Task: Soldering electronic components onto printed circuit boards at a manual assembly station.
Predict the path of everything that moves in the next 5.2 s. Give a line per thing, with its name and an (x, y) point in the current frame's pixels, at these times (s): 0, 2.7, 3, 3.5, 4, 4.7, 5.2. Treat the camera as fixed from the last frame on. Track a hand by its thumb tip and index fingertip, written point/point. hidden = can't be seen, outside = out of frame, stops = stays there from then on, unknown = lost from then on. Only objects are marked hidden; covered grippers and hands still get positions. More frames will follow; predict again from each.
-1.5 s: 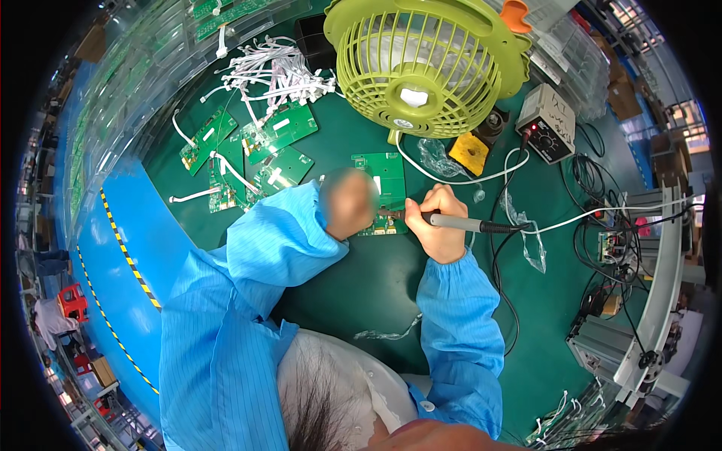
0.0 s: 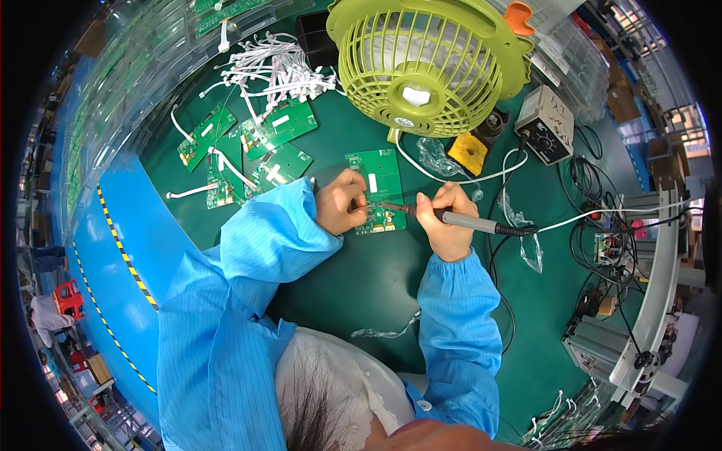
right hand: (420, 199)/(438, 211) (408, 206)/(425, 216) (415, 202)/(433, 212) (414, 200)/(431, 211) (411, 201)/(429, 212) (405, 203)/(422, 212) unknown

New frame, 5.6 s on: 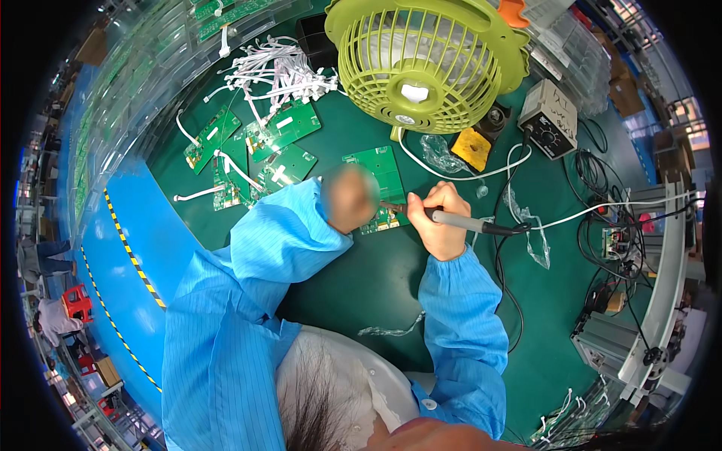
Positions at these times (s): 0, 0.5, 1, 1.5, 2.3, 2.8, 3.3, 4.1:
soldering iron with grey handle: (452, 220) (491, 202) (506, 200) (505, 200) (506, 205) (501, 211) stops
green circuit board with white cable: (376, 187) (377, 188) (374, 188) (238, 90) (176, 13) (162, 7) (171, 5) (162, 9)
left hand: (364, 207)/(361, 203) (362, 206)/(361, 204) (348, 210)/(348, 207) (183, 132)/(189, 127) (155, 18)/(156, 17) (141, 12)/(140, 13) (157, 16)/(155, 15) (156, 28)/(156, 16)
right hand: (413, 198)/(431, 209) (475, 182)/(488, 194) (506, 186)/(514, 196) (510, 185)/(516, 197) (509, 189)/(516, 201) (506, 197)/(512, 205) (510, 199)/(516, 206) (510, 201)/(515, 209)

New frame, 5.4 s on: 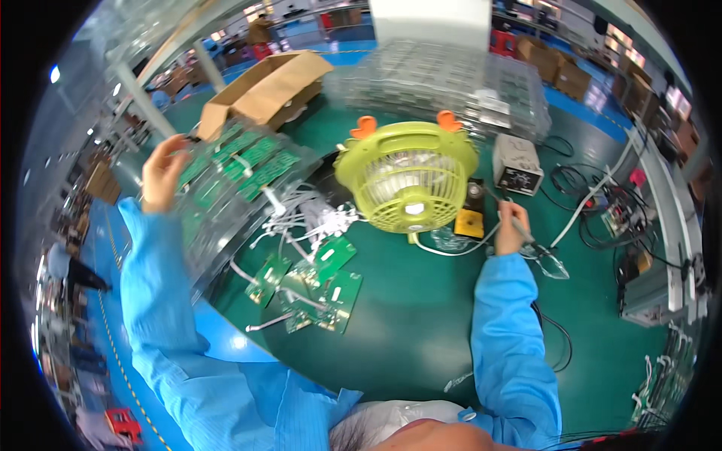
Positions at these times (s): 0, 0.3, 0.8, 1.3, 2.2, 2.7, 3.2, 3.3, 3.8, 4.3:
soldering iron with grey handle: (517, 223) (537, 238) (544, 250) (551, 247) (563, 249) (562, 250) (564, 254) stops
green circuit board with white cable: (337, 300) (337, 300) (337, 300) (337, 300) (337, 300) (337, 300) (337, 300) (337, 300) (337, 300) (431, 352)
green circuit board with white cable: (328, 259) (328, 259) (328, 259) (328, 259) (328, 259) (328, 259) (361, 286) (364, 286) (415, 347) (407, 336)
left hand: (183, 159)/(182, 140) outside outside outside (349, 293)/(348, 275) (262, 266)/(260, 259) (348, 318)/(349, 300) (358, 314)/(357, 297) (432, 386)/(427, 374) (429, 393)/(446, 361)
right hand: (501, 202)/(502, 202) (535, 224)/(531, 224) (547, 233)/(540, 235) (560, 232)/(549, 232) (570, 231)/(562, 233) (570, 231)/(563, 233) (572, 238)/(565, 239) stops

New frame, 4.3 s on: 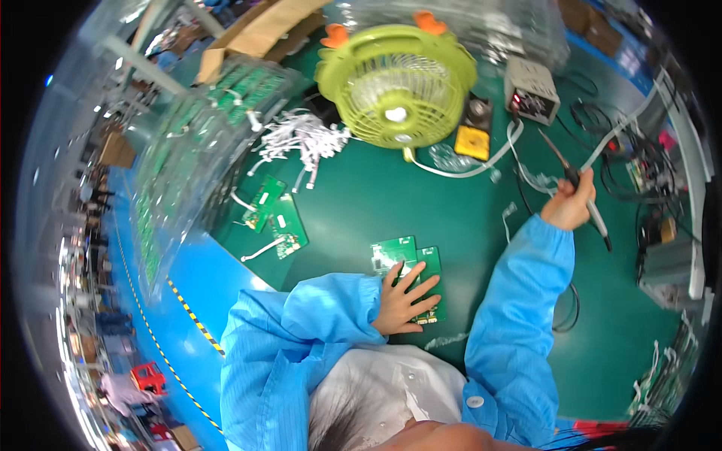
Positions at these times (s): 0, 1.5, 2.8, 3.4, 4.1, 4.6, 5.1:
soldering iron with grey handle: (582, 194) (596, 202) (584, 201) stops
green circuit board with white cable: (426, 284) (165, 111) (172, 103) (173, 112) (185, 126) stops
green circuit board with white cable: (395, 262) (180, 113) (193, 118) (189, 119) (197, 128) (192, 140) (192, 140)
left hand: (420, 331)/(440, 296) (149, 135)/(149, 132) (159, 128)/(161, 128) (175, 142)/(173, 146) (177, 146)/(180, 149) (239, 198)/(238, 178) (277, 243)/(276, 236)
right hand: (590, 173)/(583, 173) (605, 186)/(598, 188) (590, 183)/(582, 187) stops

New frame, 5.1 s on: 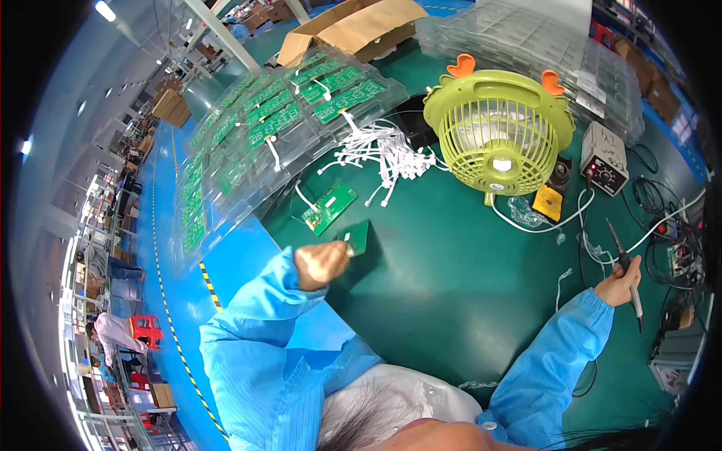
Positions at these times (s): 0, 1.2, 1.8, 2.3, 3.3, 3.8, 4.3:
green circuit board with white cable: (354, 239) (294, 140) stops
green circuit board with white cable: (329, 206) (329, 206) (328, 218) (221, 189) (238, 193) stops
left hand: (338, 253)/(339, 245) (326, 235)/(327, 218) (297, 228)/(298, 219) (192, 194)/(196, 194) (283, 190)/(279, 163) (223, 208)/(214, 194) (246, 201)/(241, 200)

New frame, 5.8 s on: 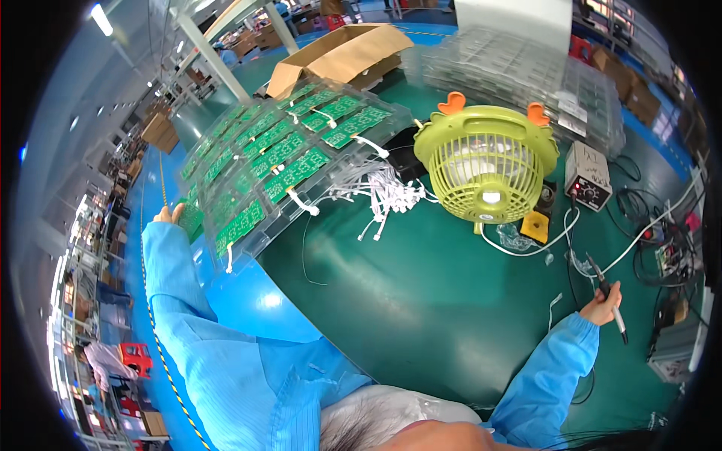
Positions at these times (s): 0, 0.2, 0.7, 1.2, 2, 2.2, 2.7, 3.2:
green circuit board without cable: (190, 220) (182, 182) (469, 312) (472, 324) (481, 306) (490, 309) (484, 306) (484, 306)
green circuit board without cable: (190, 205) (181, 174) (467, 327) (450, 340) (455, 334) (455, 334) (446, 309) (512, 305)
left hand: (181, 207)/(168, 219) (179, 179)/(163, 180) (450, 309)/(450, 307) (451, 339)/(463, 330) (457, 313)/(468, 298) (468, 313)/(478, 302) (445, 356)/(463, 334) (510, 358)/(530, 330)

